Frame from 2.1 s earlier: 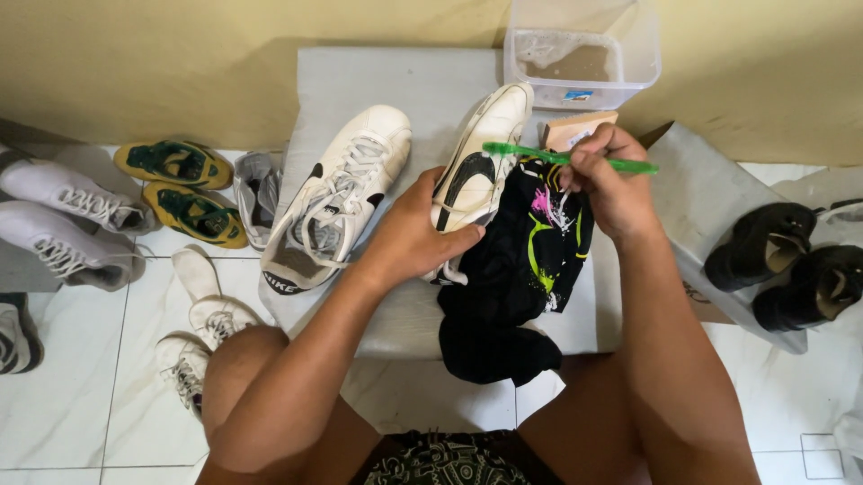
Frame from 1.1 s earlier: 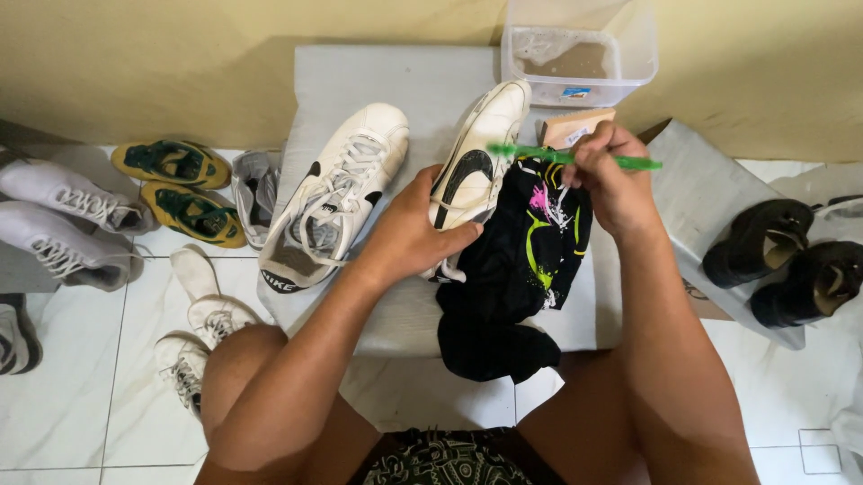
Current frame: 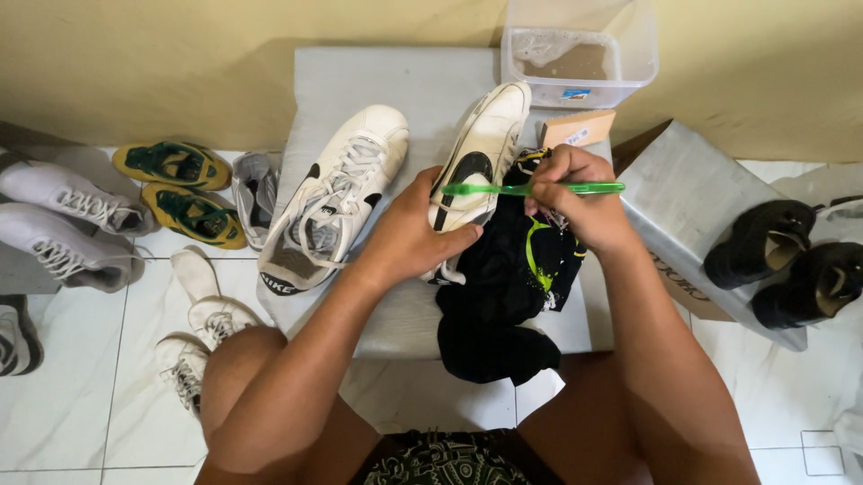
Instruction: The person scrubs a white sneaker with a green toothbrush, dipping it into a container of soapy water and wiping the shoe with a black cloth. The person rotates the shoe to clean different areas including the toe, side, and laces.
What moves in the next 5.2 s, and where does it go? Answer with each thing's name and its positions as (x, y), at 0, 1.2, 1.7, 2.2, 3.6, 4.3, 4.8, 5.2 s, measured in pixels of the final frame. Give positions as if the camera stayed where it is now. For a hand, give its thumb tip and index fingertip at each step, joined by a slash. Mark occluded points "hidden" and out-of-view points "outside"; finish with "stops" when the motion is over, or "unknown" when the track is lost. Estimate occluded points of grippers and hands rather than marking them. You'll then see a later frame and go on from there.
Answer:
green toothbrush: (534, 190) (533, 182) (518, 211) (548, 169) (544, 175) (540, 195) (545, 183) (543, 183)
right hand: (533, 187)/(546, 185) (535, 181)/(542, 179) (518, 211)/(527, 207) (552, 169)/(557, 169) (552, 176)/(560, 174) (541, 190)/(551, 188) (551, 180)/(558, 182) (547, 179)/(555, 180)

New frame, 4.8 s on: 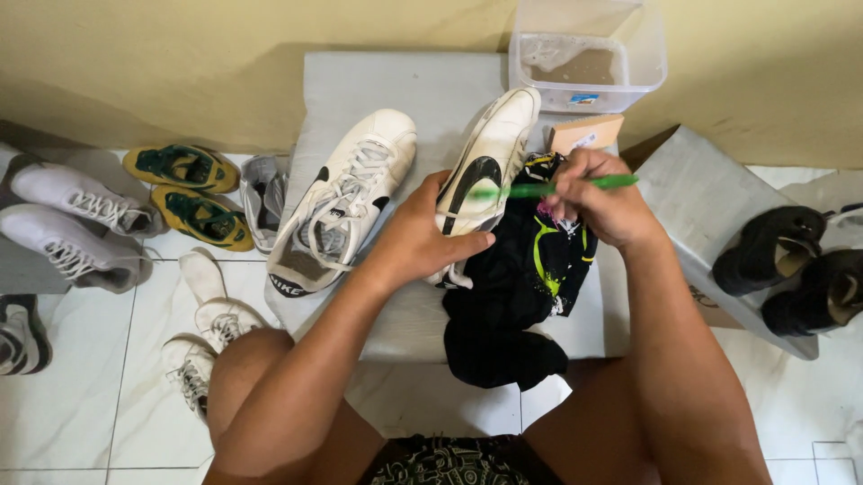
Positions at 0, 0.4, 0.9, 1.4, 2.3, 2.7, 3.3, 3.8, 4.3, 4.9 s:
white Nike sneaker: (485, 178) (485, 177) (486, 177) (486, 177) (486, 178) (486, 180) (480, 187) (472, 196) (473, 190) (480, 180)
green toothbrush: (554, 187) (551, 188) (553, 198) (647, 75) (638, 72) stops
black cloth with neon print: (520, 267) (520, 267) (520, 267) (520, 267) (520, 267) (523, 272) (505, 283) (510, 270) (510, 265) (516, 269)
left hand: (495, 241)/(456, 175) (494, 240)/(455, 175) (498, 240)/(458, 174) (490, 238)/(457, 173) (490, 239)/(457, 174) (495, 244)/(453, 168) (492, 287)/(454, 175) (486, 286)/(451, 178) (479, 280)/(449, 175) (483, 279)/(451, 175)
right hand: (560, 184)/(567, 187) (556, 184)/(564, 184) (555, 195)/(565, 190) (672, 78)/(654, 67) (651, 107)/(689, 84) (550, 199)/(559, 193) (502, 200)/(511, 206) (475, 200)/(470, 165) (502, 178)/(498, 135) (478, 232)/(467, 186)

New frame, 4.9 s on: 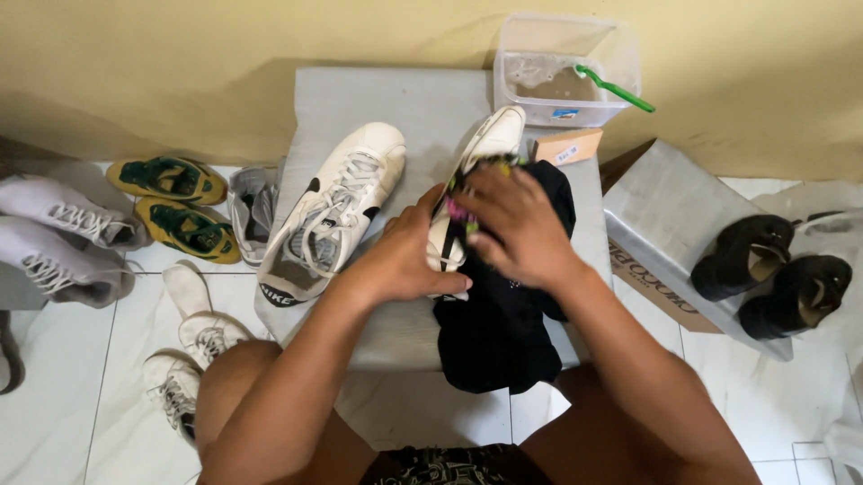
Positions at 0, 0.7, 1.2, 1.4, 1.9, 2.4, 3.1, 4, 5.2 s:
green toothbrush: (614, 89) (614, 89) (614, 89) (614, 89) (614, 89) (614, 89) (614, 89) (614, 89) (615, 111)
left hand: (472, 287)/(440, 187) (469, 288)/(438, 185) (475, 284)/(440, 188) (475, 285)/(442, 185) (474, 289)/(441, 183) (472, 287)/(442, 187) (479, 279)/(450, 181) (436, 238)/(427, 195) (423, 247)/(419, 200)
right hand: (467, 241)/(456, 197) (508, 152)/(515, 109) (466, 230)/(449, 202) (467, 261)/(442, 241) (488, 163)/(488, 123) (465, 259)/(440, 242) (498, 200)/(492, 167) (531, 207)/(526, 205) (655, 132)/(647, 127)

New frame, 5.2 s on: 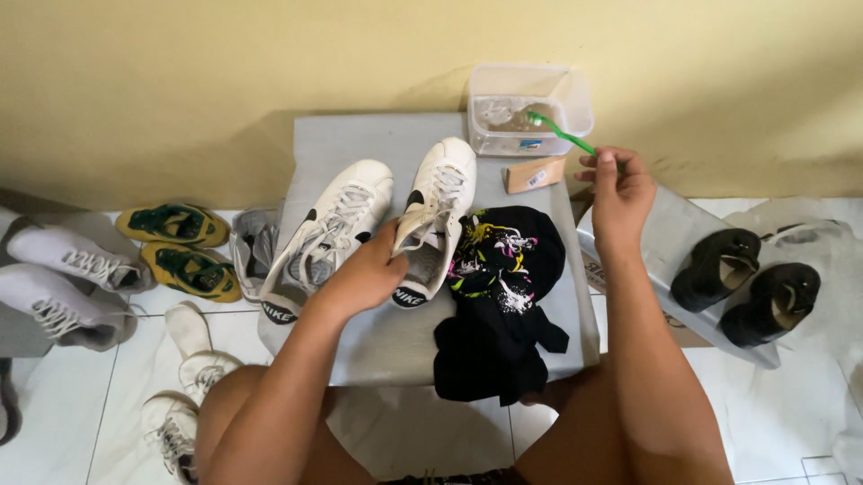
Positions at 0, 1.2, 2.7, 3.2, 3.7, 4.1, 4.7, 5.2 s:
white Nike sneaker: (436, 220) (436, 252) (434, 255) (433, 253) (434, 255) (433, 257) (432, 267) (431, 278)
green toothbrush: (572, 139) (509, 204) (513, 203) (498, 206) (501, 196) (502, 198) (507, 225) (499, 243)
left hand: (409, 261)/(406, 223) (404, 285)/(404, 249) (403, 287)/(405, 247) (403, 286)/(403, 246) (404, 285)/(401, 247) (405, 289)/(404, 250) (405, 298)/(402, 263) (411, 304)/(402, 270)
right hand: (610, 155)/(603, 151) (524, 231)/(519, 208) (539, 224)/(525, 212) (531, 230)/(514, 221) (534, 227)/(518, 214) (536, 227)/(518, 220) (521, 243)/(511, 231) (517, 254)/(503, 244)

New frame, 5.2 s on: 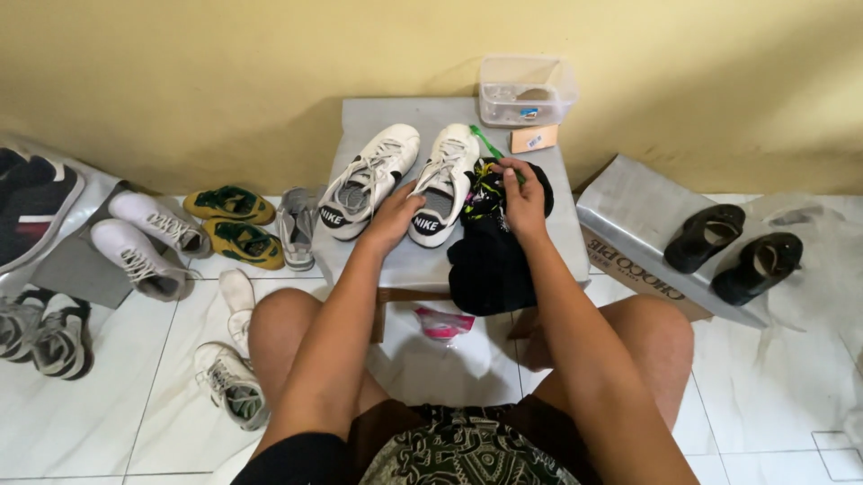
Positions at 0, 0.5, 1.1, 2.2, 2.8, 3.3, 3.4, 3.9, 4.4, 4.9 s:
green toothbrush: (498, 155) (495, 162) (501, 166) (500, 163) (498, 163) (496, 164) (496, 166) (495, 163) (556, 99) (546, 105)
right hand: (512, 168)/(501, 161) (510, 180)/(506, 159) (513, 183)/(508, 163) (517, 181)/(510, 163) (517, 181)/(510, 163) (517, 181)/(508, 165) (517, 181)/(509, 164) (517, 181)/(509, 166) (572, 110)/(569, 104) (552, 112)/(551, 107)

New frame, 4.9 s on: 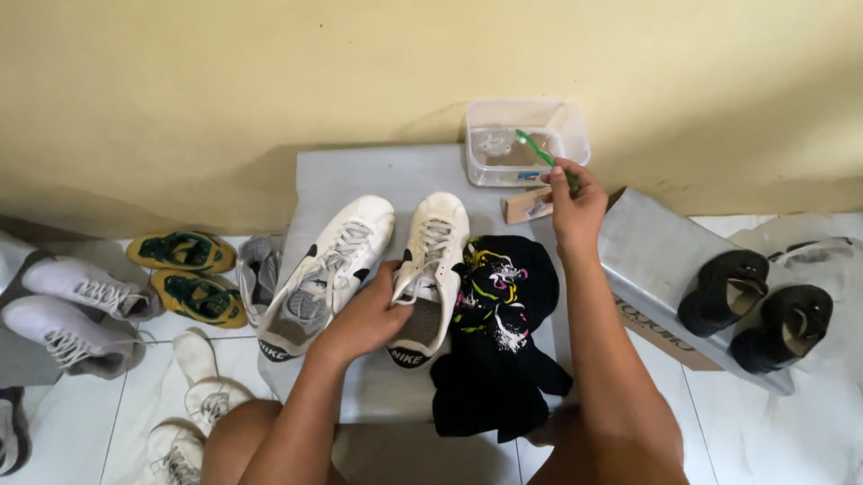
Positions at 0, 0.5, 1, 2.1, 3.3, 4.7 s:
white Nike sneaker: (430, 278) (420, 270) (420, 251) (421, 240) stops
green toothbrush: (549, 159) (542, 148) (502, 210) (506, 208) (509, 201) (510, 200)
left hand: (415, 304)/(405, 268) (401, 295)/(397, 260) (400, 277)/(394, 243) stops
right hand: (557, 169)/(555, 161) (574, 162)/(564, 155) (547, 222)/(532, 214) (561, 209)/(543, 206) stops

